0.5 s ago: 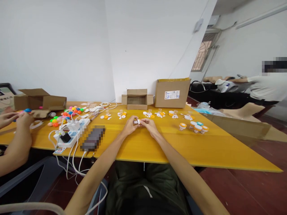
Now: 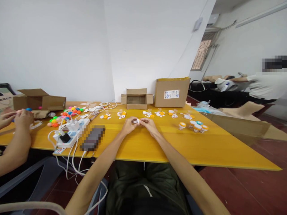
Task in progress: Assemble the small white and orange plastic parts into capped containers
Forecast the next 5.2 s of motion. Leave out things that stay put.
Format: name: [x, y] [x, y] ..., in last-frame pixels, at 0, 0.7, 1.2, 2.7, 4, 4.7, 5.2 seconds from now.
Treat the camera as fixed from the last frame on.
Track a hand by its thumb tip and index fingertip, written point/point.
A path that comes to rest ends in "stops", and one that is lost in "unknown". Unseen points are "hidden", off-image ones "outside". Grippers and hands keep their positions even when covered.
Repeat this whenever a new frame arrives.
clear container with orange and white cap: [137, 121] [137, 121] [140, 121] hidden [189, 128] stops
left hand: [139, 124]/[139, 121] [139, 123]/[139, 121] [140, 127]/[139, 120] [133, 121]/[134, 119] [126, 121]/[123, 115] [127, 117]/[124, 113] [127, 115]/[125, 115]
right hand: [138, 121]/[139, 121] [138, 122]/[139, 121] [139, 119]/[141, 120] [177, 124]/[175, 122] [169, 127]/[166, 123] [148, 128]/[144, 123] [133, 119]/[132, 116]

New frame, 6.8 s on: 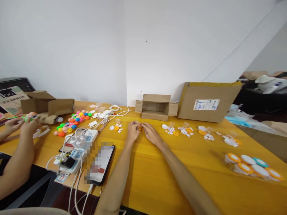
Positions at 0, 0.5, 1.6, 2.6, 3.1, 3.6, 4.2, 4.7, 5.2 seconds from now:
orange plastic cap: [139, 127] [140, 128] [149, 130] hidden hidden [150, 129] stops
left hand: [137, 127]/[142, 124] [134, 129]/[139, 124] [130, 130]/[135, 125] [132, 129]/[132, 127] [132, 129]/[134, 124] [131, 129]/[135, 124] [131, 128]/[132, 123] [130, 127]/[133, 124] [131, 126]/[133, 126]
right hand: [145, 131]/[137, 126] [145, 132]/[138, 129] [142, 135]/[140, 131] [138, 132]/[132, 127] [141, 133]/[134, 127] [149, 139]/[139, 134] [155, 144]/[145, 139] [154, 143]/[149, 143] [148, 134]/[144, 131]

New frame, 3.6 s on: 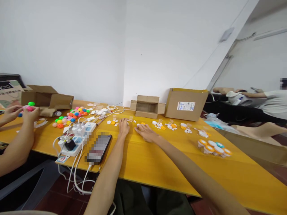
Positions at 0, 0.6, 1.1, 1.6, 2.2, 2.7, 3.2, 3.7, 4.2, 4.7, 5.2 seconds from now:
large white plastic disc: [138, 125] [138, 125] [138, 125] [138, 125] [140, 132] [154, 142] stops
small white plastic disc: hidden hidden hidden hidden [134, 121] [147, 135] [152, 138] stops
left hand: [126, 126]/[129, 121] [126, 125]/[127, 121] [125, 124]/[128, 121] [126, 122]/[128, 123] [133, 123]/[134, 124] [146, 134]/[146, 135] [151, 139]/[152, 138] [138, 130]/[141, 133] [132, 130]/[138, 129] [133, 129]/[136, 128] [134, 128]/[136, 127]
right hand: [141, 134]/[133, 130] [146, 137]/[138, 134] [145, 136]/[141, 136] [141, 129]/[138, 127] [139, 133]/[138, 135] [154, 143]/[153, 145] [156, 142]/[154, 144] [154, 142]/[151, 138] [148, 129]/[144, 127] [140, 128]/[134, 126] [151, 137]/[147, 134]

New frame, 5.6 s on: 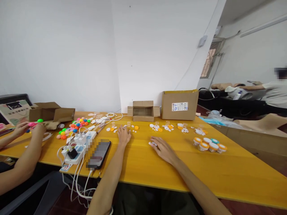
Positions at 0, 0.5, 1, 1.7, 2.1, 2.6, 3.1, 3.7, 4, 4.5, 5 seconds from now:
orange plastic cap: [136, 127] [136, 127] [136, 127] [136, 127] [136, 127] [136, 127] [136, 127] [142, 134] stops
clear plastic cup: [129, 124] [129, 124] [129, 124] [129, 124] [129, 124] [131, 125] [133, 126] [139, 132] stops
left hand: [128, 131]/[127, 127] [129, 131]/[127, 126] [130, 131]/[129, 128] [149, 144]/[150, 142] [147, 143]/[148, 143] [132, 126]/[130, 123] [137, 127]/[137, 127] [145, 135]/[145, 134] [139, 132]/[141, 129] [136, 135]/[140, 130] [138, 134]/[140, 128]
right hand: [151, 144]/[147, 140] [151, 146]/[148, 142] [151, 146]/[147, 141] [153, 144]/[151, 144] [153, 145]/[152, 146] [153, 145]/[151, 146] [152, 145]/[151, 146] [152, 145]/[150, 146] [152, 137]/[148, 137] [144, 132]/[139, 132] [141, 135]/[137, 133]

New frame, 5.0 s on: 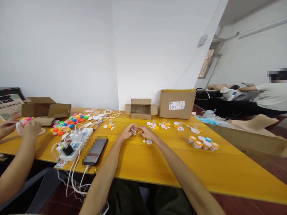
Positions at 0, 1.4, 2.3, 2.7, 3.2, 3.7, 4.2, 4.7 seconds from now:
large white plastic disc: [149, 142] [149, 142] [148, 139] [145, 140] [144, 140] stops
left hand: [135, 132]/[137, 126] [132, 130]/[133, 127] [137, 130]/[139, 128] [130, 127]/[134, 125] [132, 130]/[137, 125] [131, 130]/[136, 126] [125, 132]/[128, 128] [130, 135]/[130, 134]
right hand: [138, 133]/[134, 131] [148, 139]/[143, 137] [147, 139]/[146, 139] [144, 140]/[143, 140] [144, 142]/[142, 141] [143, 140]/[140, 140] [139, 134]/[135, 135] [136, 132]/[133, 133]

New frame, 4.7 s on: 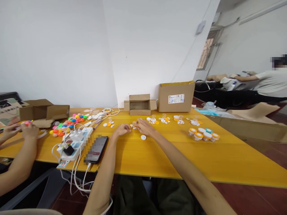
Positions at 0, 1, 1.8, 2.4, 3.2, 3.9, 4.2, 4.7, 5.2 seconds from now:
left hand: [131, 132]/[130, 131] [135, 132]/[134, 133] [134, 129]/[138, 129] [128, 128]/[131, 126] [130, 129]/[130, 125] [130, 129]/[133, 123] [131, 129]/[134, 124] [131, 129]/[133, 123] [132, 129]/[135, 127]
right hand: [136, 128]/[133, 129] [143, 133]/[141, 138] [145, 128]/[138, 126] [136, 127]/[131, 127] [135, 128]/[132, 125] [134, 125]/[132, 125] [136, 126]/[133, 125] [137, 126]/[132, 126] [137, 124]/[134, 124]

